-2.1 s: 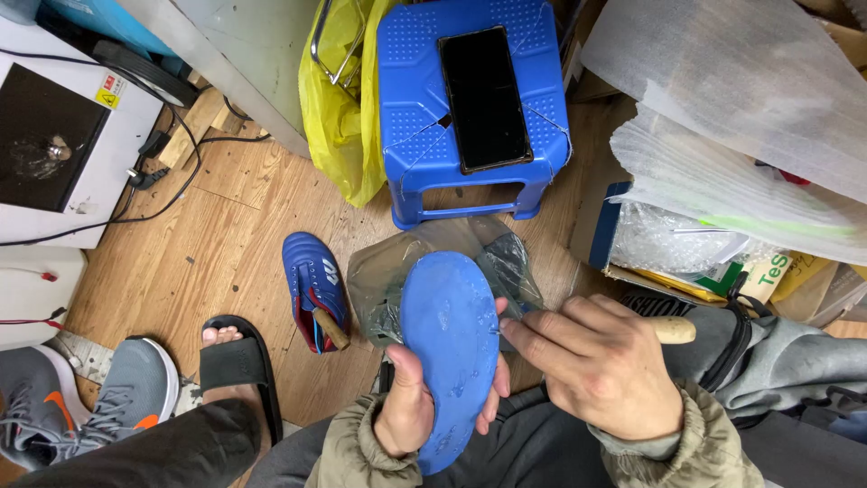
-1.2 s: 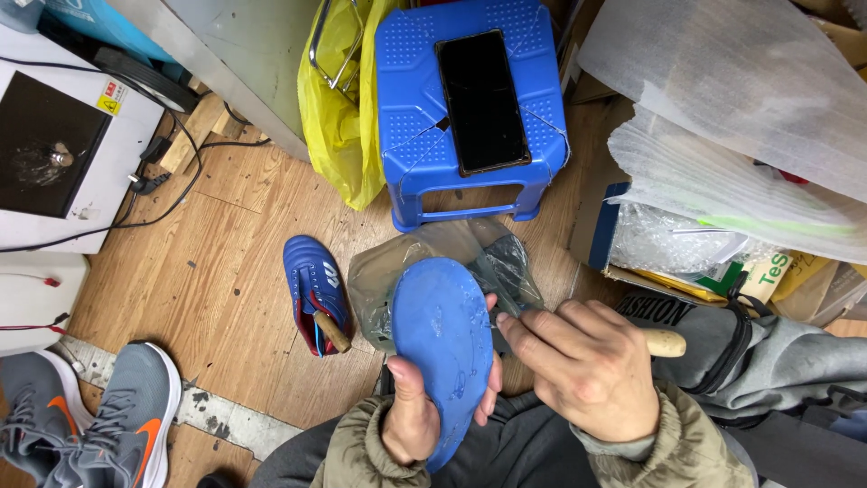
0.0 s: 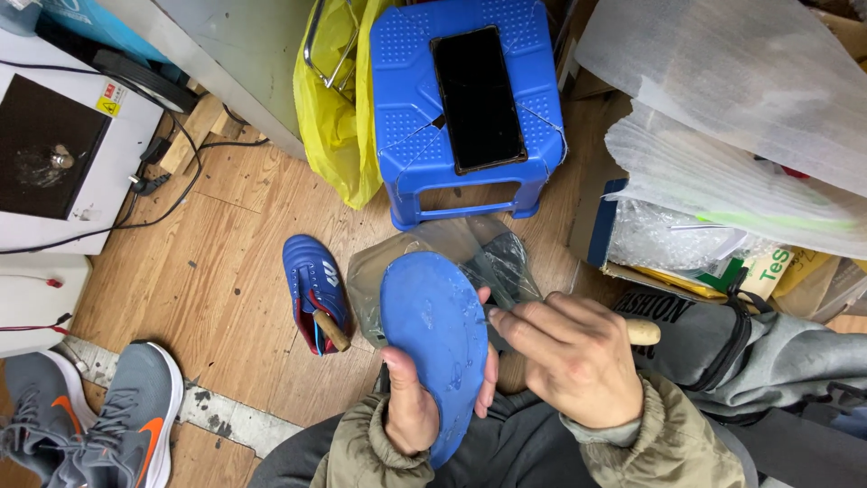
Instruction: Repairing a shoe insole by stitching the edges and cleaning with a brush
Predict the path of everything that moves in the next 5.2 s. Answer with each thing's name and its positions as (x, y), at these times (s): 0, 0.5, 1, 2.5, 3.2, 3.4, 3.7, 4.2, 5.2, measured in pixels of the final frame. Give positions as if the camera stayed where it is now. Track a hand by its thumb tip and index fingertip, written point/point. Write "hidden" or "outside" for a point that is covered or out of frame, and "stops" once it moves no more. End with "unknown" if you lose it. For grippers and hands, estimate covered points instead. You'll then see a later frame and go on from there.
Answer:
wooden-handled awl: (638, 332) (631, 335) (637, 337) (640, 337) (637, 339) (633, 341) (630, 338) (621, 363) (610, 351)
left hand: (379, 360)/(483, 291) (374, 352)/(475, 285) (382, 357)/(485, 289) (389, 368)/(485, 291) (391, 356)/(485, 290) (388, 351)/(487, 288) (384, 348)/(479, 288) (385, 361)/(465, 283) (386, 377)/(467, 291)
right hand: (536, 317)/(495, 315) (521, 332)/(492, 332) (527, 326)/(499, 321) (549, 322)/(507, 310) (548, 324)/(505, 309) (538, 328)/(503, 321) (513, 335)/(498, 333) (498, 348)/(510, 374) (506, 350)/(491, 358)

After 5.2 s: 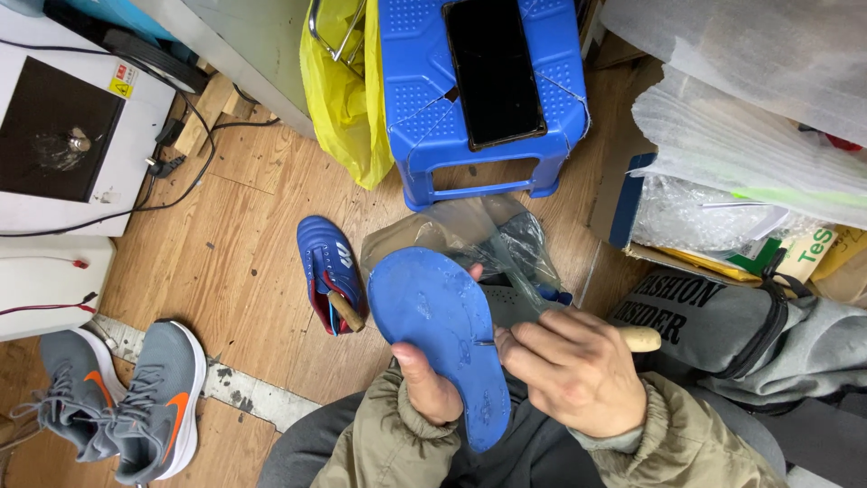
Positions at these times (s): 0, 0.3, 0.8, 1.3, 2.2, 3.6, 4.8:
blue shoe insole: (444, 335) (442, 337) (443, 335) (440, 333) (434, 322) (536, 300) (524, 289)
wooden-handled awl: (635, 339) (633, 342) (633, 338) (628, 343) (628, 340) (778, 326) (710, 353)
left hand: (399, 360)/(483, 274) (405, 367)/(486, 277) (400, 363)/(478, 277) (392, 363)/(474, 277) (392, 346)/(457, 268) (546, 393)/(561, 298) (519, 395)/(524, 280)
right hand: (522, 336)/(507, 343) (524, 336)/(502, 340) (527, 328)/(506, 339) (516, 326)/(503, 333) (519, 330)/(504, 342) (598, 306)/(574, 282) (548, 328)/(540, 306)

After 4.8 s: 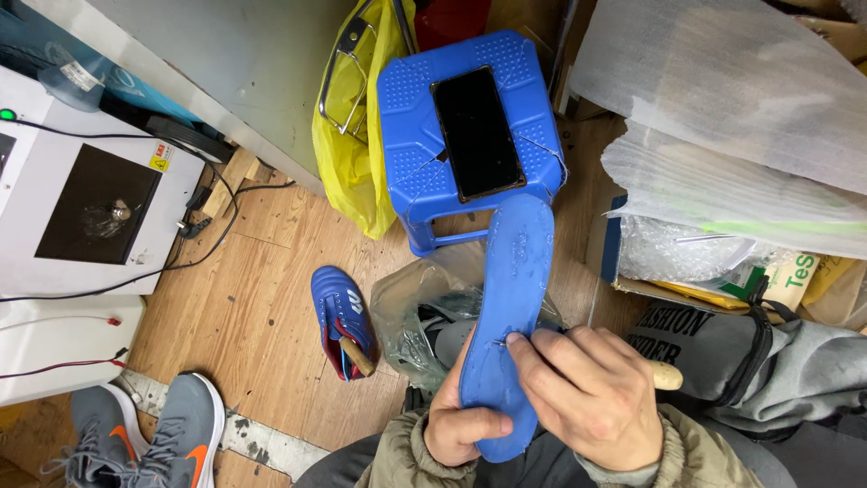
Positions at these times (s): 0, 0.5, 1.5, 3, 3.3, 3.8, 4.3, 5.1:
wooden-handled awl: (661, 375) (648, 377) (640, 381) (631, 379) (633, 380) (630, 375) (633, 382) (647, 383)
left hand: (506, 427)/(507, 318) (507, 425)/(504, 312) (507, 420)/(495, 311) (506, 415)/(498, 311) (505, 413)/(506, 313) (500, 416)/(497, 312) (500, 412)/(492, 308) (448, 353)/(500, 298)
right hand: (520, 360)/(513, 340) (514, 365)/(508, 345) (513, 356)/(509, 341) (514, 347)/(506, 338) (511, 347)/(503, 334) (510, 364)/(496, 344) (513, 362)/(500, 343) (505, 349)/(500, 339)

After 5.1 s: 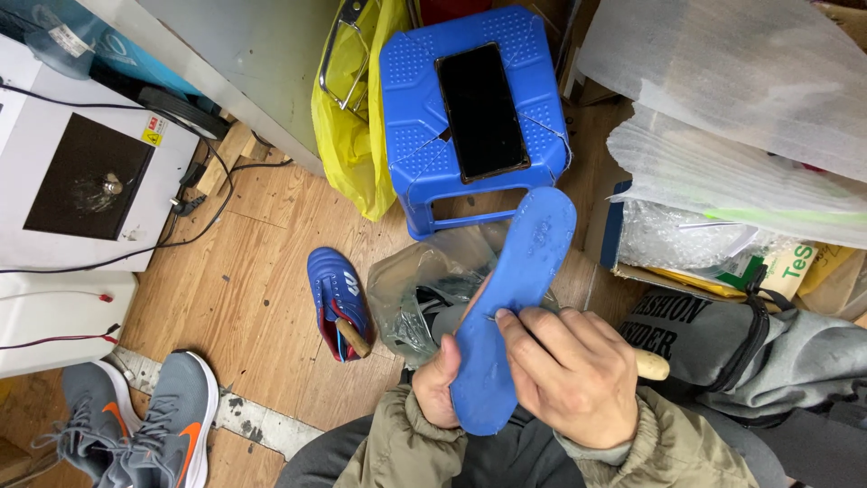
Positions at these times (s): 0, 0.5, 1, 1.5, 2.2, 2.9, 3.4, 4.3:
wooden-handled awl: (649, 365) (646, 364) (636, 363) (645, 367) (644, 375) (637, 373) (650, 373) (641, 381)
left hand: (447, 334)/(501, 281) (440, 344)/(506, 287) (440, 343)/(512, 288) (444, 348)/(512, 288) (451, 354)/(509, 294) (450, 357)/(512, 295) (452, 356)/(517, 296) (451, 357)/(503, 288)
right hand: (507, 329)/(501, 320) (510, 335)/(502, 321) (506, 342)/(495, 330) (519, 329)/(506, 318) (518, 337)/(506, 326) (512, 343)/(500, 330) (520, 335)/(507, 323) (512, 353)/(497, 336)

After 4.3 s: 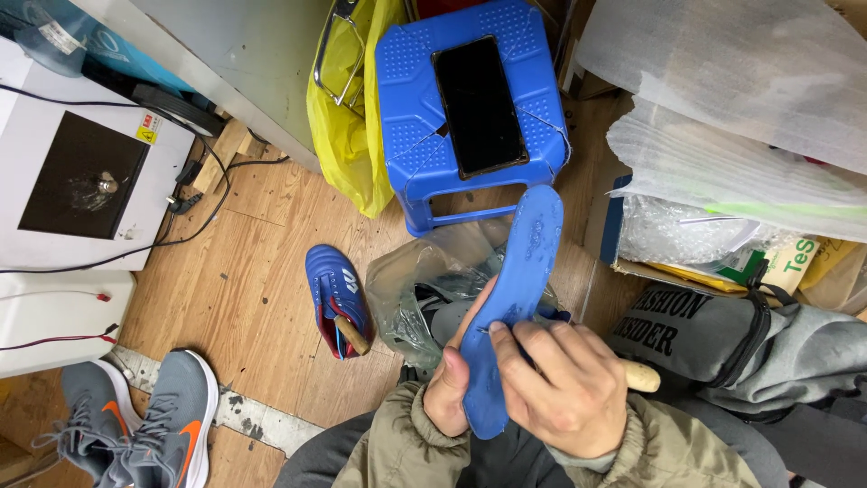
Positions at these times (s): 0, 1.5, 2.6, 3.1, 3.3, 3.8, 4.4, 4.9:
blue shoe insole: (508, 310) (505, 308) (507, 309) (495, 325) (480, 332) stops
wooden-handled awl: (638, 375) (639, 367) (628, 376) (625, 376) (607, 381) (597, 383) (594, 394) (622, 383)
left hand: (446, 352)/(500, 283) (445, 356)/(497, 282) (449, 357)/(496, 284) (432, 374)/(494, 296) (421, 381)/(479, 308) (415, 382)/(479, 309) (410, 373)/(477, 308) (413, 376)/(487, 303)
right hand: (508, 348)/(493, 331) (510, 341)/(494, 327) (506, 349)/(491, 331) (497, 351)/(486, 333) (481, 371)/(468, 351) (476, 385)/(462, 356) (469, 391)/(455, 365) (486, 341)/(488, 320)

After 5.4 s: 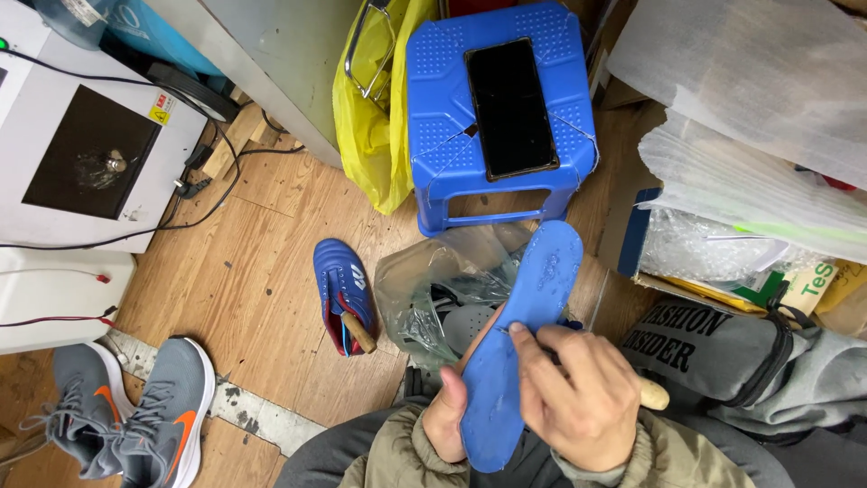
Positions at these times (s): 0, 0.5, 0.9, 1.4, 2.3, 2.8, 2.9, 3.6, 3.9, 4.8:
blue shoe insole: (515, 342) (514, 339) (516, 342) (509, 336) (513, 334) (509, 333) (511, 332) (515, 352) (518, 353) (555, 320)
wooden-handled awl: (650, 393) (645, 393) (669, 393) (648, 387) (636, 394) (631, 389) (634, 381) (694, 364) hidden hidden
left hand: (442, 372)/(508, 313) (444, 374)/(516, 312) (448, 373)/(521, 307) (432, 364)/(515, 301) (440, 371)/(511, 304) (436, 363)/(507, 304) (436, 367)/(509, 304) (447, 382)/(518, 303) (463, 373)/(513, 301) (337, 306)/(325, 309)
right hand: (530, 348)/(514, 329) (524, 362)/(506, 341) (533, 338)/(528, 320) (524, 357)/(503, 341) (514, 372)/(496, 352) (506, 375)/(490, 355) (515, 360)/(496, 346) (567, 297)/(566, 294) (591, 291)/(563, 283) (569, 302)/(589, 329)

